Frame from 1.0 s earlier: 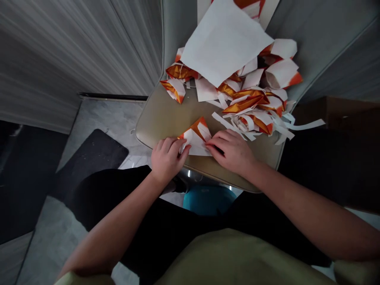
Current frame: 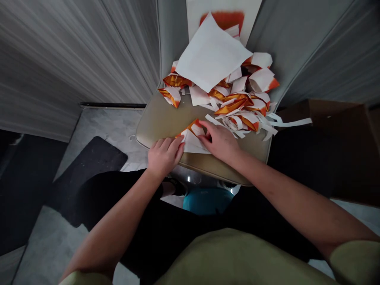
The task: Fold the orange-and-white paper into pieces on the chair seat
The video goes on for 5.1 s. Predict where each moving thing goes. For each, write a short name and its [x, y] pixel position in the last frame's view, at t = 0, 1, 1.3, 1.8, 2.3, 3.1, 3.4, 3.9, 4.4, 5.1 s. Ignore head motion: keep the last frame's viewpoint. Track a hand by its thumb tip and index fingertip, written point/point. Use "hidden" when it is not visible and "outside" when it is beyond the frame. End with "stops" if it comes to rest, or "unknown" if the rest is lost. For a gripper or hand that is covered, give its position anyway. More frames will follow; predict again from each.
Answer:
orange-and-white folded paper: [194, 139] [190, 139] [189, 137] [188, 138] [188, 137] [194, 140] [195, 140] [195, 132] [197, 132] [208, 136]
left hand: [183, 144]/[182, 138] [178, 142]/[181, 136] [178, 141]/[179, 133] [180, 146]/[178, 135] [181, 147]/[180, 135] [196, 127]/[192, 126] [197, 128]/[193, 127] [200, 120]/[192, 119] [198, 122]/[196, 117] [210, 115]/[211, 112]
right hand: [200, 136]/[199, 125] [199, 139]/[196, 136] [200, 139]/[195, 135] [200, 139]/[195, 135] [200, 139]/[196, 135] [199, 138]/[196, 134] [202, 132]/[198, 128] [202, 110]/[193, 122] [201, 118]/[201, 117] [215, 126]/[212, 120]

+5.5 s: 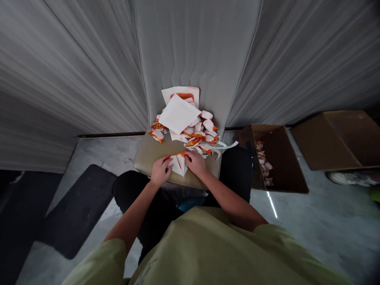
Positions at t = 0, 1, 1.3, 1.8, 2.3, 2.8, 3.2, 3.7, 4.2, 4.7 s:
orange-and-white folded paper: [179, 162] [176, 164] [176, 163] [178, 163] [180, 169] [179, 166] [178, 162] [184, 166] [182, 170] [181, 165]
left hand: [171, 165]/[172, 159] [171, 162]/[170, 156] [170, 162]/[169, 156] [173, 160]/[171, 152] [181, 161]/[183, 156] [177, 157]/[178, 156] [178, 153]/[178, 153] [184, 162]/[185, 157] [181, 160]/[183, 158] [179, 157]/[183, 154]
right hand: [186, 157]/[182, 155] [177, 165]/[180, 153] [178, 164]/[181, 153] [180, 161]/[183, 152] [181, 160]/[182, 154] [181, 160]/[182, 155] [185, 159]/[182, 154] stops

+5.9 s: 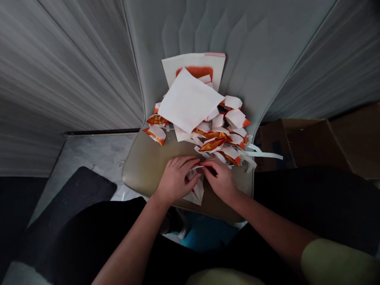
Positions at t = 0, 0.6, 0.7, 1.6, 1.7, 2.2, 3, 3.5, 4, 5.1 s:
orange-and-white folded paper: [196, 182] [195, 182] [195, 182] [188, 182] stops
left hand: [197, 173]/[199, 162] [194, 173]/[195, 172] [194, 174]/[195, 174] [180, 180]/[180, 168] [171, 179]/[170, 170] [179, 184]/[174, 177] [176, 187]/[175, 185] [178, 187]/[177, 183] [172, 185]/[175, 179] [169, 184]/[170, 182]
right hand: [203, 166]/[200, 167] [201, 173]/[198, 173] [200, 173]/[198, 175] [198, 177]/[196, 177] [197, 176]/[196, 176] [198, 174]/[197, 175] [197, 176]/[195, 174] stops

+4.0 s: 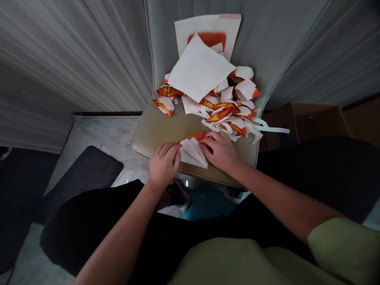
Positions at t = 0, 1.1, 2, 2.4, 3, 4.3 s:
orange-and-white folded paper: [193, 150] [192, 150] [193, 150] [194, 150] [193, 150] [200, 158]
left hand: [178, 151]/[181, 146] [175, 150]/[176, 149] [178, 150]/[179, 145] [180, 153]/[182, 152] [190, 165]/[188, 151] [194, 165]/[191, 166]
right hand: [201, 144]/[200, 143] [201, 144]/[200, 144] [201, 144]/[200, 144] [201, 144]/[200, 144] [201, 147]/[199, 147] [211, 165]/[213, 169]

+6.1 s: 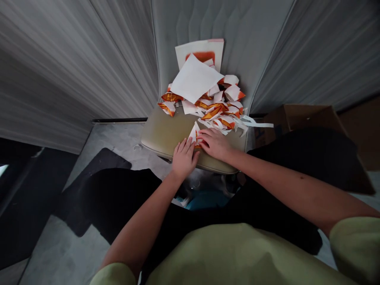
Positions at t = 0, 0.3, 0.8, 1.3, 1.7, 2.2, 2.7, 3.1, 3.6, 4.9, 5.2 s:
orange-and-white folded paper: [195, 139] [196, 137] [195, 137] [195, 138] [195, 137] [196, 137] [196, 143] [196, 143] [196, 144] [195, 160] [196, 150]
left hand: [197, 151]/[196, 142] [192, 139]/[194, 136] [191, 136]/[195, 135] [191, 138]/[196, 126] [192, 138]/[194, 127] [189, 144]/[189, 144] [190, 153]/[189, 152] [189, 151]/[191, 140] [189, 148]/[190, 146] [189, 164]/[191, 162] [193, 151]/[192, 153]
right hand: [200, 142]/[196, 139] [201, 142]/[195, 135] [199, 137]/[196, 134] [199, 138]/[194, 130] [199, 138]/[195, 131] [200, 140]/[199, 139] [200, 153]/[201, 151] [201, 148]/[201, 140] [203, 149]/[200, 148] [200, 168]/[194, 164] [201, 152]/[199, 155]

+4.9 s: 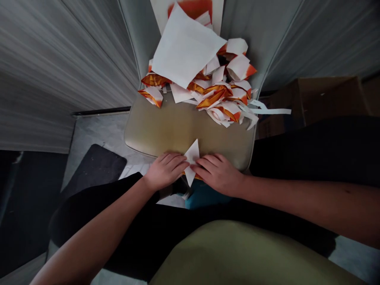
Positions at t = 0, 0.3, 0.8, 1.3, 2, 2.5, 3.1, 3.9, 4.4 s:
orange-and-white folded paper: [192, 163] [193, 156] [198, 135] [199, 141] [197, 135] [196, 133] [198, 135] [198, 142] [199, 143]
left hand: [185, 169]/[187, 164] [188, 160]/[188, 159] [190, 131]/[186, 135] [191, 140]/[195, 134] [190, 136]/[191, 128] [190, 133]/[188, 127] [190, 136]/[190, 129] [199, 157]/[198, 143] [202, 161]/[204, 147]
right hand: [199, 173]/[192, 167] [199, 160]/[196, 162] [201, 127]/[197, 128] [206, 133]/[199, 134] [203, 124]/[199, 127] [202, 124]/[199, 126] [203, 126]/[199, 126] [210, 144]/[202, 142] [206, 139]/[200, 138]

